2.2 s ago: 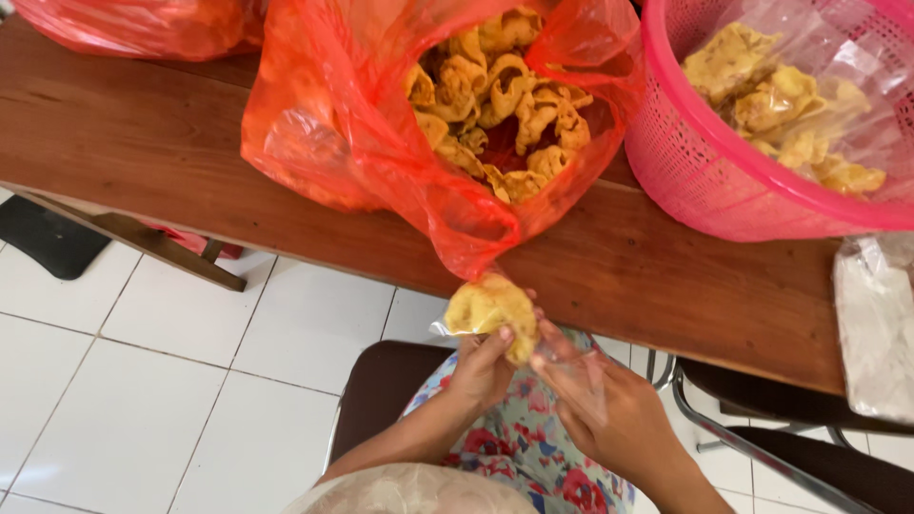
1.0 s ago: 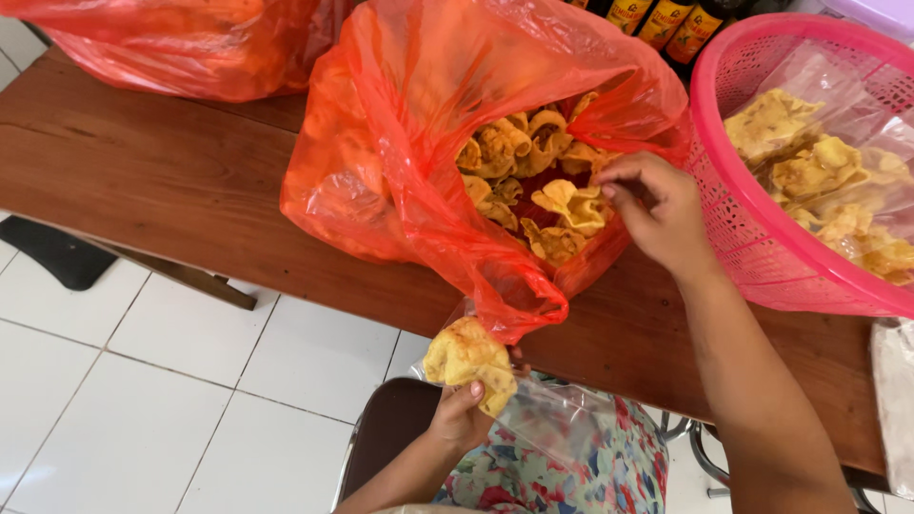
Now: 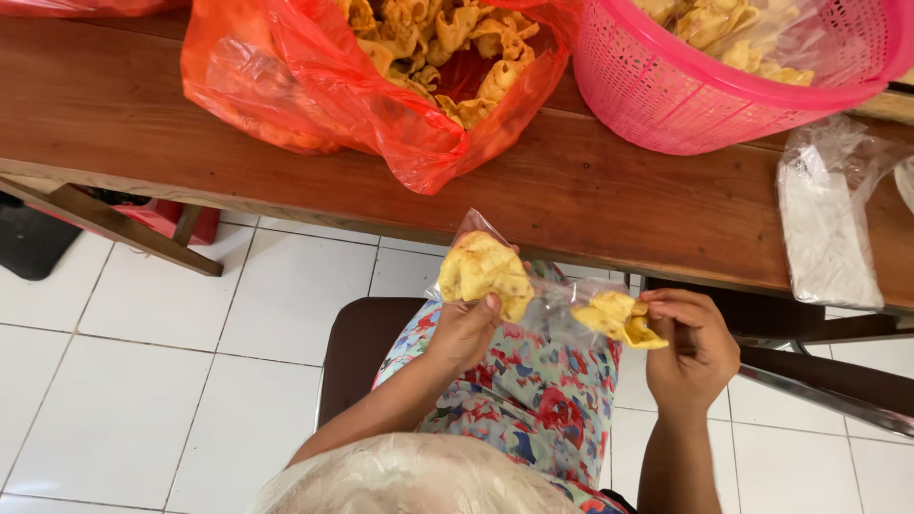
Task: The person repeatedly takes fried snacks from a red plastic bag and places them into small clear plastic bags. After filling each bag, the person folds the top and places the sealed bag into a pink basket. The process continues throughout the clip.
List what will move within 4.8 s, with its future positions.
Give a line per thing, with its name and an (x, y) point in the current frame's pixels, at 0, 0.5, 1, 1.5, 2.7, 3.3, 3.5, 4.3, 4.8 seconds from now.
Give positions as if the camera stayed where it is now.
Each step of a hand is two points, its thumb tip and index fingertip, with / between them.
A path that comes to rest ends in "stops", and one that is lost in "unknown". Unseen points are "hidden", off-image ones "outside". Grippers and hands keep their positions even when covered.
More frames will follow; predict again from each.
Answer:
small clear plastic bag: (531, 293) (537, 305) (513, 307) (518, 305) (528, 319) (520, 325) (519, 322) (532, 321) (543, 345)
round yellow fried snack: (484, 273) (484, 288) (468, 279) (480, 283) (481, 297) (486, 316) (478, 307) (483, 308) (522, 365)
curled yellow fried snack: (618, 318) (611, 323) (551, 333) (562, 329) (549, 323) (555, 323) (558, 330) (556, 315) (549, 333)
left hand: (495, 294)/(491, 243) (488, 284)/(493, 267) (450, 280)/(489, 261) (493, 291)/(502, 270) (510, 310)/(508, 283) (520, 330)/(498, 295) (503, 319)/(509, 295) (515, 320)/(529, 303) (504, 429)/(529, 411)
right hand: (654, 306)/(653, 307) (647, 327)/(650, 313) (589, 349)/(597, 343) (584, 349)/(575, 333) (565, 360)/(579, 331) (556, 358)/(579, 347) (572, 359)/(591, 335) (595, 355)/(584, 319) (563, 339)/(564, 306)

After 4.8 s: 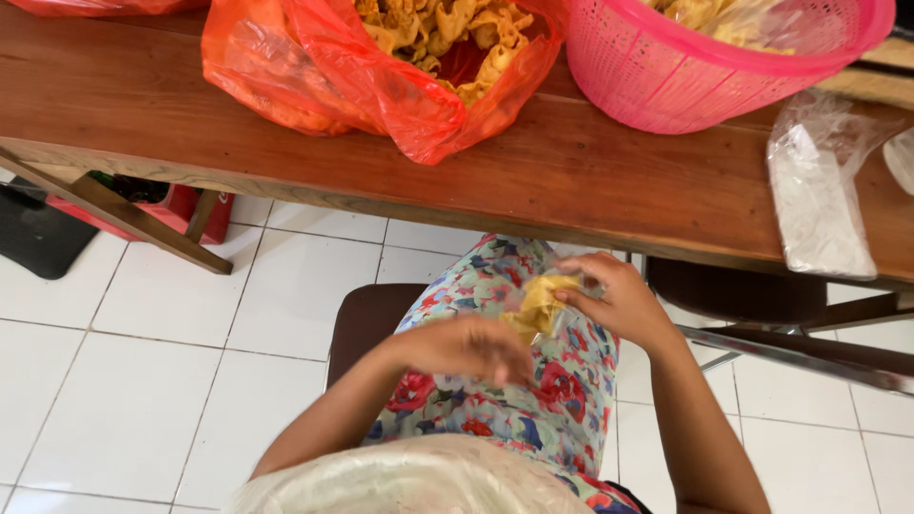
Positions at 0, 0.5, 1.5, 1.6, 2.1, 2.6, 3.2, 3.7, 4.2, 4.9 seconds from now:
small clear plastic bag: (540, 303) (507, 332) (544, 282) (558, 272) (553, 268) (573, 249) (754, 60) outside outside outside
round yellow fried snack: (520, 323) (498, 359) (536, 303) (549, 301) (539, 287) (554, 275) (695, 69) outside outside outside
curled yellow fried snack: (546, 296) (515, 330) (551, 273) (560, 270) (567, 257) (585, 229) (797, 26) outside outside outside
left hand: (503, 377)/(527, 364) (523, 286)/(532, 285) (543, 254)/(548, 235) (543, 245)/(549, 239) (558, 237)/(565, 186) (583, 192)/(592, 198) (556, 139)/(582, 134) (540, 153)/(557, 162) (541, 161)/(553, 168) (535, 163)/(546, 169)
right hand: (558, 295)/(559, 266) (525, 301)/(521, 287) (569, 262)/(578, 263) (579, 283)/(590, 273) (603, 247)/(619, 252) (634, 218)/(651, 204) (896, 27)/(885, 49) outside (808, 156)/(811, 144) (821, 151)/(823, 144)

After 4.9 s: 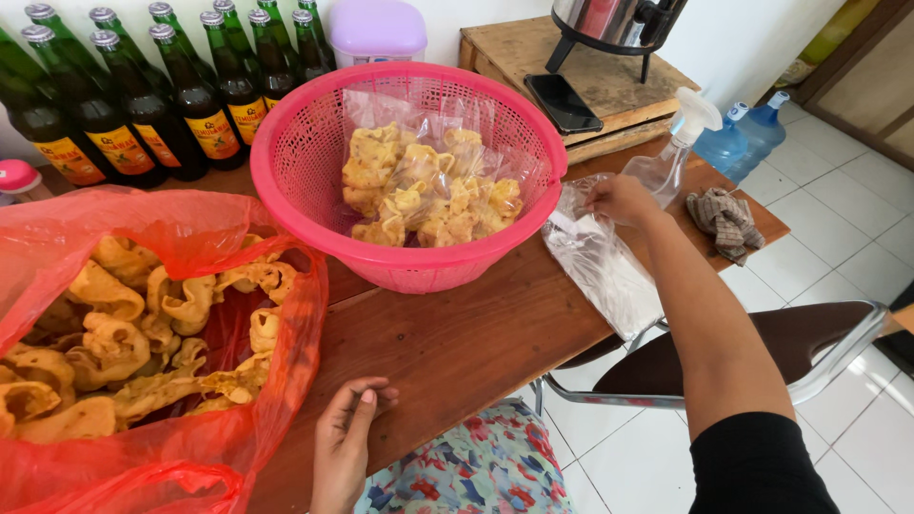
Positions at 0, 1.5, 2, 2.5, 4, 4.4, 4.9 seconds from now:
small clear plastic bag: (588, 214) (471, 508) outside outside outside outside outside
left hand: (370, 391)/(386, 384) (449, 498)/(466, 480) outside/(501, 508) outside outside outside outside
right hand: (593, 210)/(591, 204) outside/(477, 513) outside outside (518, 507)/(525, 510) outside outside

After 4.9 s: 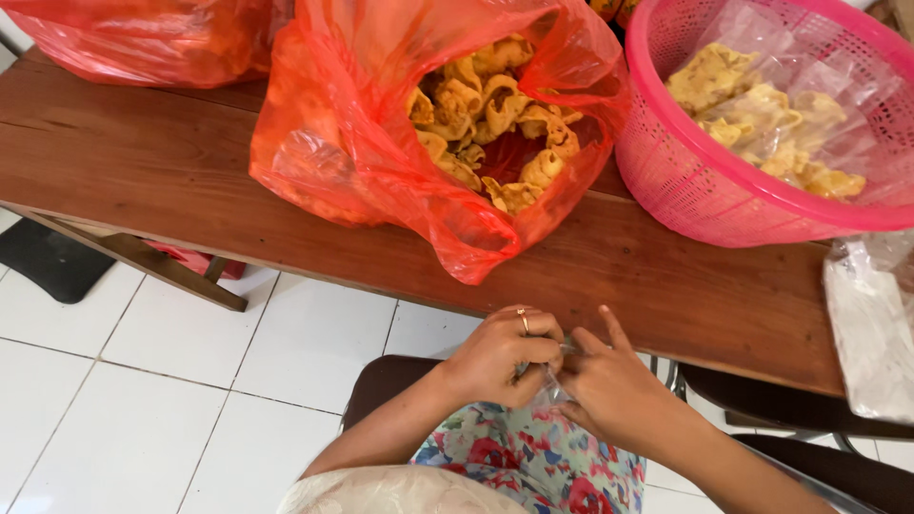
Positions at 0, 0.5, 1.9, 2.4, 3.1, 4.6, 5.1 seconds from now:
small clear plastic bag: (551, 385) (513, 331) (490, 325) (543, 376) (541, 404) outside (566, 500)
large yellow fried snack: (543, 167) (543, 167) (568, 169) (582, 303) (605, 355) (580, 465) (572, 432)
left hand: (536, 366)/(545, 369) (518, 382)/(534, 288) (470, 363)/(511, 311) (514, 397)/(553, 347) (545, 401)/(564, 346) (545, 427)/(547, 432) (534, 414)/(535, 410)
right hand: (563, 419)/(554, 377) (533, 372)/(540, 347) (627, 145)/(595, 131) (643, 299)/(605, 267) (641, 400)/(608, 323) (624, 453)/(595, 422) (616, 458)/(613, 435)

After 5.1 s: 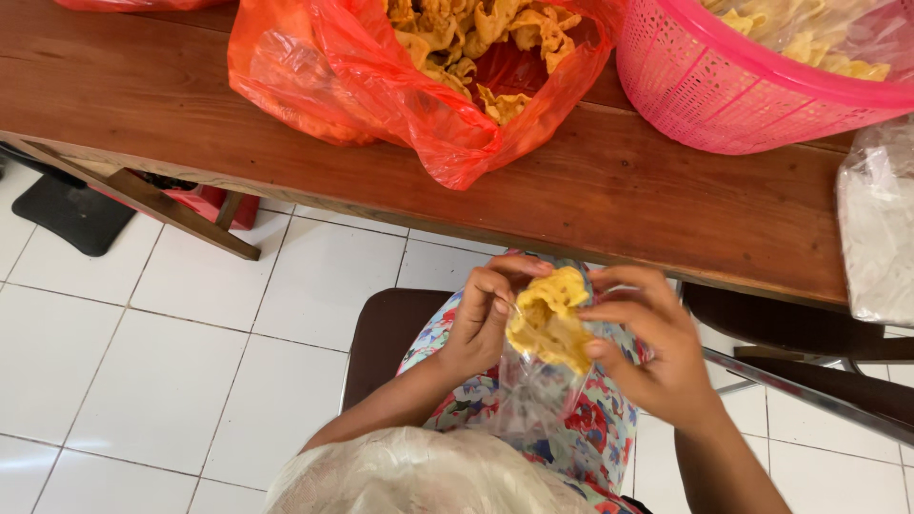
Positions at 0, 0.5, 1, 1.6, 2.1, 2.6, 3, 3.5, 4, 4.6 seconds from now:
small clear plastic bag: (540, 374) (563, 389) (574, 389) (547, 382) (537, 388) (550, 388) (562, 370) (550, 383) (554, 381) (570, 404)
large yellow fried snack: (551, 320) (566, 335) (589, 328) (590, 322) (589, 345) (590, 343) (582, 322) (602, 331) (595, 346) (596, 367)
left hand: (510, 298)/(512, 296) (526, 311)/(520, 312) (550, 327)/(551, 317) (548, 312)/(543, 308) (554, 325)/(542, 318) (548, 315)/(542, 310) (547, 307)/(537, 298) (569, 332)/(566, 311) (568, 329)/(573, 328) (571, 368)/(575, 364)
right hand: (589, 335)/(587, 315) (584, 335)/(590, 335) (618, 322)/(627, 327) (596, 342)/(604, 340) (596, 345)/(625, 357) (612, 328)/(619, 333) (605, 349)/(631, 315) (597, 354)/(617, 311) (601, 384)/(623, 341) (614, 412)/(636, 367)

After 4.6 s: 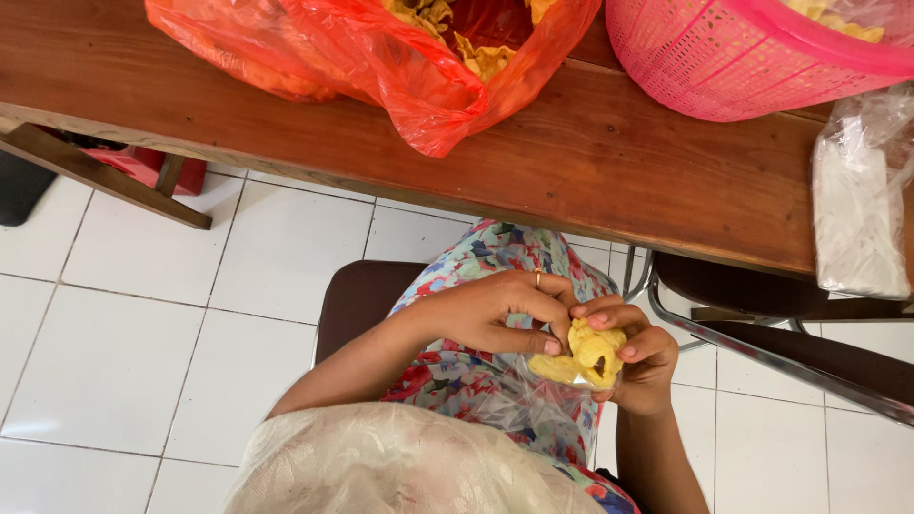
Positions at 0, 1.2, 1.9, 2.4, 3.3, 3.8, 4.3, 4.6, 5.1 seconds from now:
small clear plastic bag: (554, 393) (524, 365) (555, 364) (559, 371) (565, 374) (570, 367) (567, 385) (574, 404) (608, 421)
large yellow fried snack: (583, 354) (545, 343) (587, 317) (579, 321) (578, 315) (576, 308) (561, 343) (569, 372) (593, 396)
left hand: (558, 356)/(561, 352) (564, 310)/(559, 308) (558, 300)/(568, 290) (560, 308)/(574, 294) (553, 302)/(574, 282) (553, 309)/(570, 289) (547, 320)/(548, 308) (561, 338)/(562, 334) (579, 343)/(578, 335)
right hand: (598, 400)/(624, 354) (590, 324)/(592, 321) (630, 333)/(650, 328) (613, 338)/(609, 341) (612, 326)/(599, 309) (588, 316)/(592, 304) (578, 333)/(578, 328) (587, 347)/(590, 342) (606, 351)/(601, 347)

